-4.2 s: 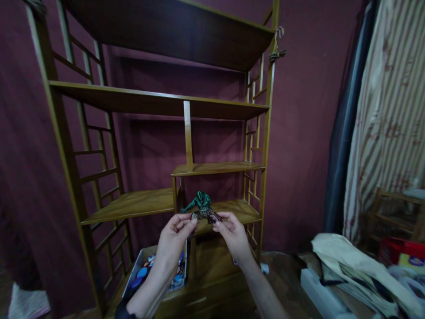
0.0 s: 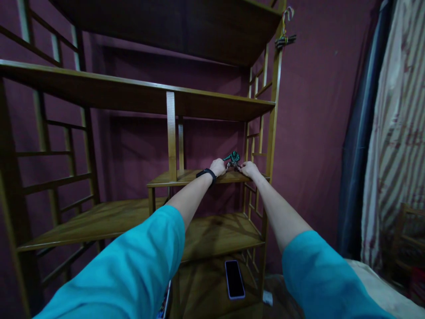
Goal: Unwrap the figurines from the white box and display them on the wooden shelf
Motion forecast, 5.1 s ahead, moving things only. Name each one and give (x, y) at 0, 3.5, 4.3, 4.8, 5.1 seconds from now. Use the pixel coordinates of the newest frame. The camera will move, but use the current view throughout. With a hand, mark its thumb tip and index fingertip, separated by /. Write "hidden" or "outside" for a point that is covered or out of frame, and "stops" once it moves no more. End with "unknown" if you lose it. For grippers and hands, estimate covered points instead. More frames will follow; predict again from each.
left hand: (229, 170)/(227, 169) (123, 311)/(124, 312) outside outside outside
right hand: (238, 169)/(240, 170) (129, 305)/(128, 304) outside outside outside

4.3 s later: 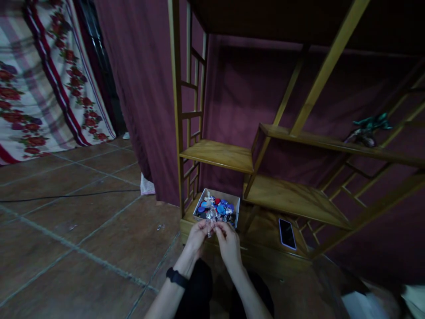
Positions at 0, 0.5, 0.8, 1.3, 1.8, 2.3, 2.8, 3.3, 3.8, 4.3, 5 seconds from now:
silver antlered deer figurine: (212, 218) (212, 216) (207, 220) (206, 225) (199, 228) (199, 228) (198, 230) (205, 222) (208, 216) (214, 214) (218, 220)
left hand: (215, 225)/(215, 225) (212, 236)/(212, 234) (204, 240)/(203, 230) (199, 253)/(206, 243) (189, 249)/(190, 241) (204, 251)/(203, 242) (204, 251)/(204, 241) (206, 244)/(203, 234) (209, 238)/(203, 231) (213, 243)/(211, 235) (210, 240)/(213, 234)
right hand: (219, 228)/(215, 225) (220, 231)/(217, 224) (214, 239)/(209, 232) (210, 246)/(204, 241) (214, 246)/(208, 238) (208, 255)/(202, 243) (212, 256)/(203, 248) (217, 244)/(211, 234) (221, 240)/(221, 227) (227, 234)/(222, 225) (227, 233)/(219, 226)

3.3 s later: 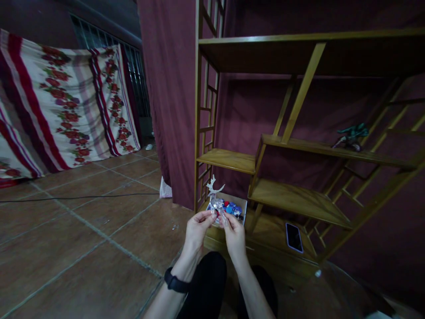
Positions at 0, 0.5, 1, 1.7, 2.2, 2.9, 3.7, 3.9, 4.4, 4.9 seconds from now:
silver antlered deer figurine: (216, 204) (218, 200) (222, 198) (224, 202) (231, 202) (226, 202) (226, 200) (224, 200) (224, 199) (221, 199)
left hand: (216, 217)/(214, 213) (218, 213)/(214, 210) (221, 216)/(220, 211) (219, 212)/(221, 211) (226, 219)/(227, 217) (221, 216)/(223, 215) (222, 216)/(221, 212) (221, 215)/(220, 210) (223, 213)/(222, 209) (226, 215)/(227, 213)
right hand: (224, 217)/(220, 213) (227, 218)/(227, 211) (231, 213)/(228, 209) (231, 211)/(226, 209) (227, 213)/(221, 212) (231, 215)/(226, 214) (235, 215)/(231, 213) (233, 217)/(230, 213) (227, 222)/(224, 213) (228, 226)/(222, 219)

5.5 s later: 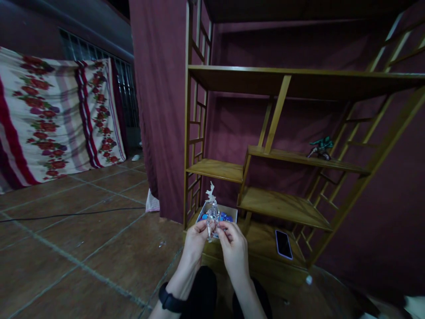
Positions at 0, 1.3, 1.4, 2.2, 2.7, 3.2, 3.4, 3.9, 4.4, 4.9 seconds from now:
silver antlered deer figurine: (212, 214) (222, 211) (222, 212) (232, 212) (240, 213) (245, 211) (244, 210) (242, 209) (242, 214) (248, 220)
left hand: (216, 224)/(218, 223) (221, 226)/(219, 224) (221, 226)/(220, 224) (228, 226)/(227, 223) (237, 229)/(236, 223) (243, 229)/(243, 222) (241, 222)/(239, 218) (242, 218)/(241, 222) (246, 228)/(245, 227) (252, 236)/(251, 233)
right hand: (221, 229)/(217, 225) (234, 227)/(231, 221) (234, 227)/(231, 221) (241, 226)/(238, 220) (249, 225)/(245, 220) (254, 224)/(249, 219) (253, 225)/(250, 219) (254, 227)/(248, 221) (250, 234)/(244, 227) (258, 242)/(251, 235)

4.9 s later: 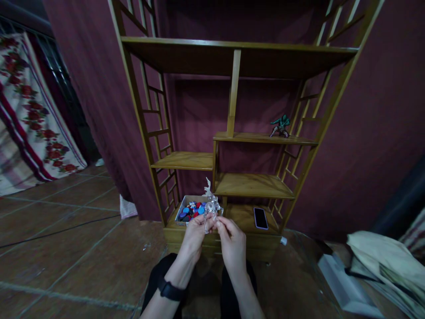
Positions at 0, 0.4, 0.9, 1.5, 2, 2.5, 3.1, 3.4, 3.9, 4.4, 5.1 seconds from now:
silver antlered deer figurine: (212, 206) (213, 203) (221, 200) (227, 193) (227, 196) (221, 212) (214, 228) (209, 230) (207, 231) stops
left hand: (217, 220)/(217, 217) (217, 213)/(217, 212) (221, 208)/(219, 208) (226, 203)/(224, 202) (224, 209)/(223, 204) (214, 224)/(217, 220) (206, 240)/(209, 234) (204, 239)/(206, 237) (203, 241)/(205, 240) (205, 245)/(206, 241) (205, 240)/(207, 242)
right hand: (221, 223)/(215, 219) (223, 218)/(218, 214) (234, 213)/(230, 208) (239, 207)/(236, 202) (238, 211)/(235, 208) (224, 225)/(223, 224) (217, 240)/(217, 239) (215, 242)/(213, 240) stops

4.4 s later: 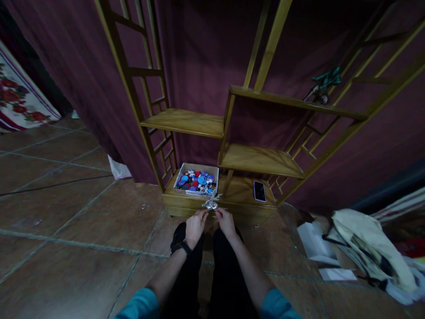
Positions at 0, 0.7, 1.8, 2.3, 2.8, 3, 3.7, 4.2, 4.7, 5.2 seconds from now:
silver antlered deer figurine: (211, 205) (209, 205) (210, 206) (210, 204) (210, 203) (213, 203) (224, 189) (229, 180) (248, 164) (313, 98)
left hand: (207, 215)/(208, 212) (207, 211)/(209, 213) (212, 211)/(209, 212) (211, 211)/(207, 212) (208, 213)/(208, 211) (210, 214)/(210, 211) (218, 204)/(219, 196) (222, 190)/(223, 187) (241, 175)/(241, 172) (304, 113)/(300, 113)
right hand: (217, 213)/(213, 211) (216, 214)/(214, 212) (215, 214)/(211, 211) (219, 212)/(216, 208) (218, 213)/(215, 210) (220, 212)/(217, 209) (229, 202)/(227, 197) (234, 200)/(231, 193) (256, 188)/(250, 180) (322, 126)/(314, 121)

